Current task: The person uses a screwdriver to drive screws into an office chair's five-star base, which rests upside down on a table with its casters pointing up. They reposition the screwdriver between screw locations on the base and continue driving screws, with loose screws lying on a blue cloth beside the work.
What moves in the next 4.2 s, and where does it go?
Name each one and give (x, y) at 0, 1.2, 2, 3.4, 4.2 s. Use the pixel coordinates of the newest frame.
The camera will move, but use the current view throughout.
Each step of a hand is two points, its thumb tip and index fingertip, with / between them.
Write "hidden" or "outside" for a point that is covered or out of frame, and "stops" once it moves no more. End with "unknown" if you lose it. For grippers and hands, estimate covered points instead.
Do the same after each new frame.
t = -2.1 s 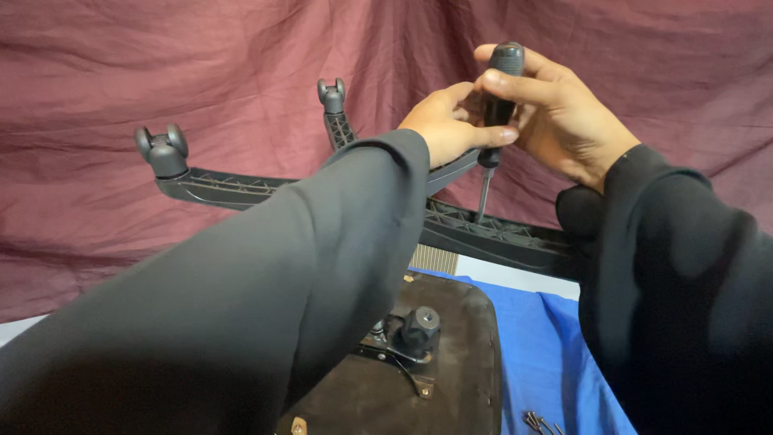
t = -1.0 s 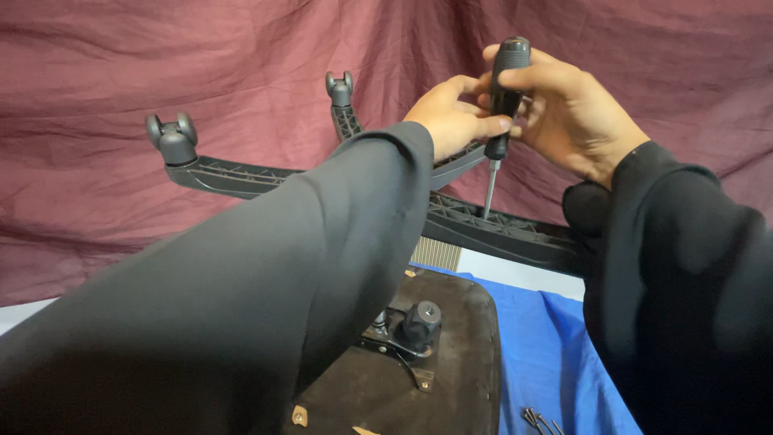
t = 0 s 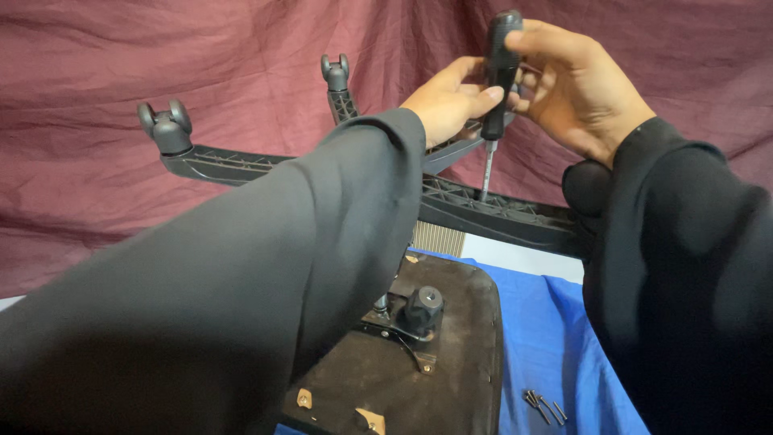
left hand: (504, 88)/(503, 65) (491, 107)/(464, 80) (511, 116)/(491, 76) (519, 120)/(484, 70) (499, 111)/(491, 77)
right hand: (520, 42)/(515, 45) (516, 44)/(493, 35) (509, 50)/(496, 39) (510, 34)/(480, 31) (518, 44)/(487, 39)

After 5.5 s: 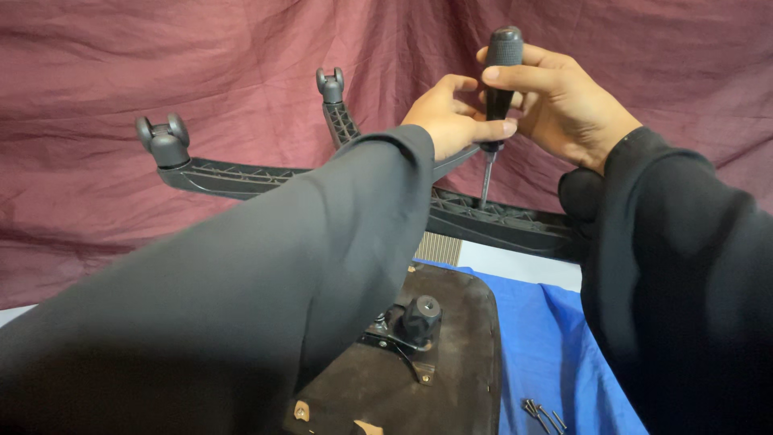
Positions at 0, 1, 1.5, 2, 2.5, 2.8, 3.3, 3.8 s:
black-handled screwdriver: (496, 108) (487, 109) (487, 107) (501, 106) (501, 104) (486, 106) (481, 107) (479, 104)
left hand: (501, 130)/(471, 89) (493, 124)/(455, 84) (484, 132)/(447, 93) (495, 122)/(471, 97) (498, 131)/(480, 98) (496, 126)/(488, 88) (499, 126)/(499, 88) (489, 122)/(474, 83)
right hand: (495, 74)/(480, 59) (491, 88)/(474, 75) (496, 83)/(487, 63) (517, 47)/(484, 51) (498, 70)/(481, 56) (493, 76)/(476, 57) (498, 74)/(469, 63) (507, 76)/(476, 50)

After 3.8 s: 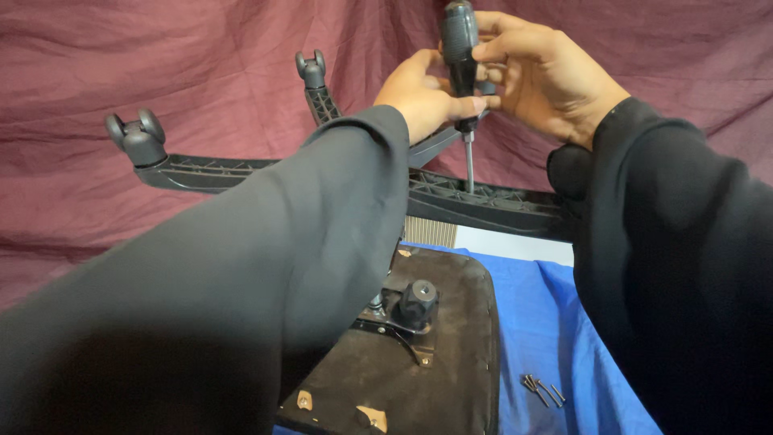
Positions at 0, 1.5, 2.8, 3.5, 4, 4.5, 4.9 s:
black-handled screwdriver: (464, 85) (486, 86) (477, 81) (468, 86) (471, 85) (482, 84) (488, 87)
left hand: (476, 103)/(459, 64) (482, 102)/(468, 64) (490, 100)/(464, 70) (469, 95)/(453, 68) (471, 88)/(459, 57) (476, 90)/(467, 69) (479, 105)/(456, 72)
right hand: (488, 53)/(456, 28) (476, 39)/(459, 28) (471, 45)/(459, 31) (489, 47)/(466, 37) (487, 46)/(469, 39) (491, 42)/(465, 24) (479, 38)/(459, 32)

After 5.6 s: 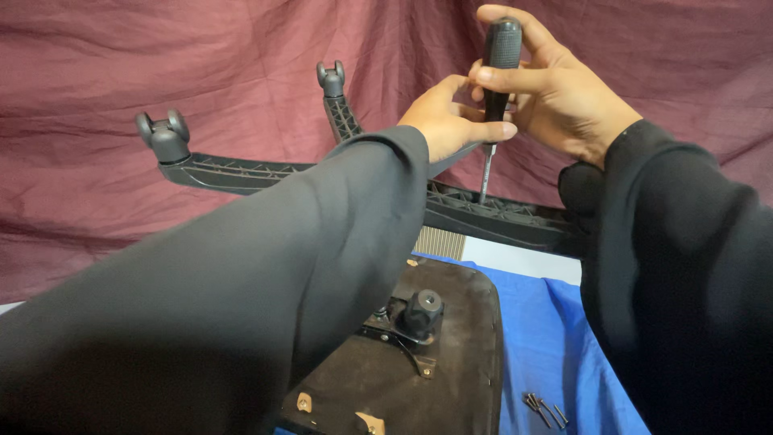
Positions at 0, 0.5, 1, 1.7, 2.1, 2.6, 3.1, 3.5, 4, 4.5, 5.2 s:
black-handled screwdriver: (494, 103) (493, 103) (515, 107) (498, 101) (493, 104) (491, 104) (487, 101) (504, 101) (503, 105) (495, 110) (495, 110)
left hand: (507, 129)/(486, 95) (503, 127)/(484, 94) (501, 131)/(487, 103) (508, 127)/(491, 87) (520, 127)/(504, 90) (514, 113)/(498, 81) (496, 113)/(491, 62) (503, 115)/(483, 77) (509, 116)/(495, 78) (515, 126)/(495, 84) (505, 117)/(493, 77)
right hand: (484, 75)/(481, 12) (490, 69)/(476, 39) (493, 68)/(482, 45) (494, 52)/(477, 29) (513, 40)/(487, 25) (519, 50)/(493, 31) (518, 55)/(495, 44) (504, 62)/(493, 49) (493, 60)/(499, 53) (474, 53)/(483, 28) (506, 47)/(483, 27)

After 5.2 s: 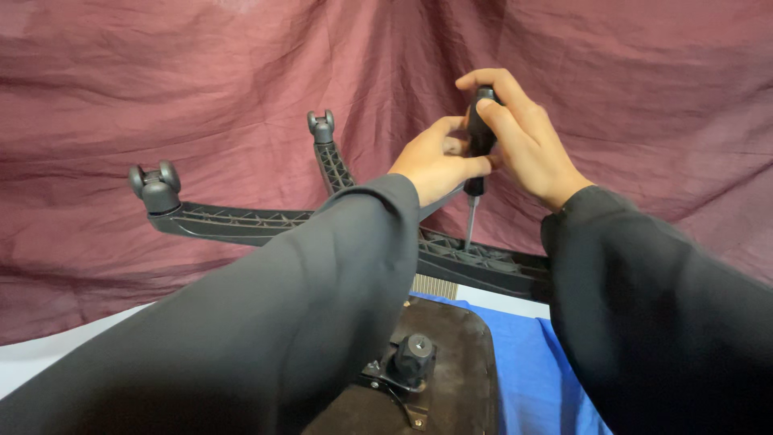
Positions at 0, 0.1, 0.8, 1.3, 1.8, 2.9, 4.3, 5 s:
left hand: (487, 164)/(476, 126) (482, 168)/(462, 130) (486, 168)/(477, 134) (497, 175)/(463, 132) (489, 167)/(474, 124) (469, 124)/(478, 120) (405, 32)/(392, 6) (369, 20)/outside
right hand: (485, 107)/(465, 87) (492, 107)/(465, 80) (475, 118)/(485, 89) (500, 101)/(485, 64) (497, 103)/(473, 72) (493, 110)/(477, 84) (474, 128)/(472, 116) (466, 127)/(468, 116)

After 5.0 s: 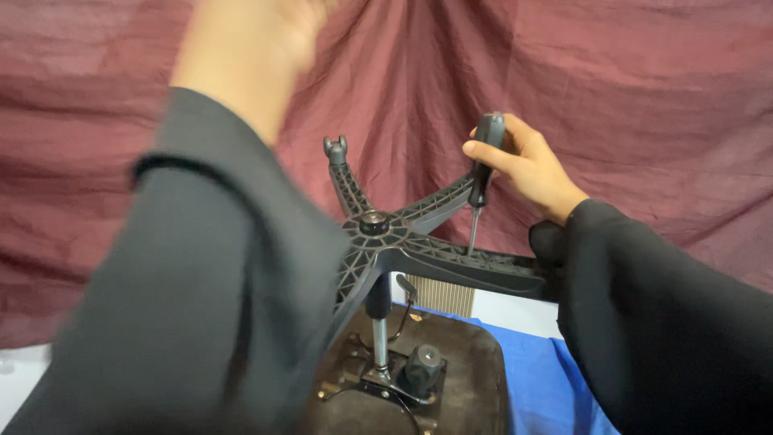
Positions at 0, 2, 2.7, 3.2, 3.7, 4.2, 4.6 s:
black-handled screwdriver: (482, 176) (471, 193) (480, 189) (472, 186) (470, 186) (470, 186) (489, 182)
left hand: (383, 54)/(380, 33) (478, 195)/(477, 192) (489, 189)/(487, 178) (480, 185)/(479, 172) (468, 191)/(468, 191) (422, 199)/(433, 193) (448, 158)/(448, 143)

